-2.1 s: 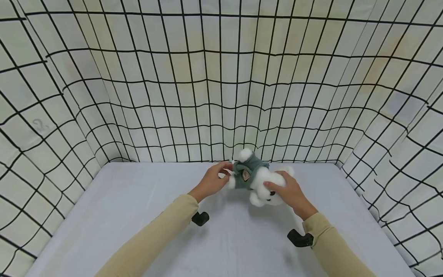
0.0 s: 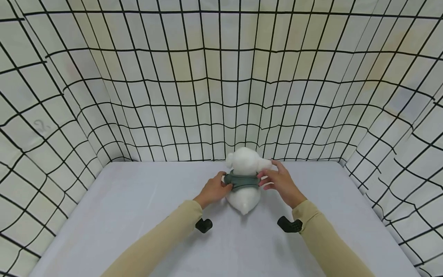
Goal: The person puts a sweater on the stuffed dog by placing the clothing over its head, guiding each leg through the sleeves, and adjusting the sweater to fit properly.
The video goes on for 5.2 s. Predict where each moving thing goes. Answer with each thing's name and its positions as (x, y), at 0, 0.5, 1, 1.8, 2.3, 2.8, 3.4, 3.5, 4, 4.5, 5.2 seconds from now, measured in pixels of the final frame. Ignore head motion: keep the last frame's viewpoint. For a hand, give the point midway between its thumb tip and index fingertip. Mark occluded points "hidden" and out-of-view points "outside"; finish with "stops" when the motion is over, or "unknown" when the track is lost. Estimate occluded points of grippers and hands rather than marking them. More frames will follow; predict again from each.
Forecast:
white stuffed dog: (244, 179) (244, 179) (245, 180) (245, 184) (245, 185) (245, 184) (244, 179) (245, 179) (245, 179) (249, 172) (260, 170)
green dog sweater: (242, 182) (243, 181) (244, 182) (243, 187) (243, 192) (243, 192) (243, 189) (243, 189) (244, 189) (248, 182) (256, 174)
left hand: (221, 179) (223, 188) (229, 192) (225, 199) (222, 204) (222, 206) (224, 190) (225, 191) (228, 191) (233, 185) (225, 172)
right hand: (255, 166) (250, 183) (244, 189) (247, 197) (247, 206) (247, 210) (245, 192) (244, 191) (239, 189) (241, 181) (256, 175)

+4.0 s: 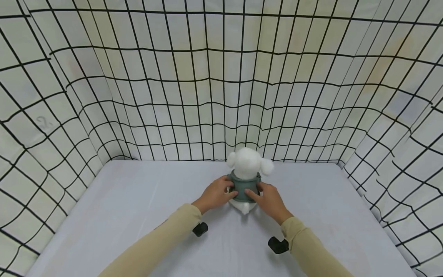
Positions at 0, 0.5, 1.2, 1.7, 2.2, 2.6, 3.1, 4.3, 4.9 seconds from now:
white stuffed dog: (245, 179) (250, 172) (261, 170) (262, 169) (257, 170) (251, 171) (246, 170) (249, 169) (243, 174)
green dog sweater: (244, 189) (249, 181) (257, 175) (260, 170) (257, 167) (251, 167) (244, 167) (247, 180) (240, 186)
left hand: (228, 190) (234, 185) (226, 172) (227, 169) (231, 168) (229, 170) (225, 169) (230, 171) (225, 175)
right hand: (239, 189) (242, 181) (256, 176) (256, 176) (256, 176) (252, 177) (254, 169) (246, 177) (240, 182)

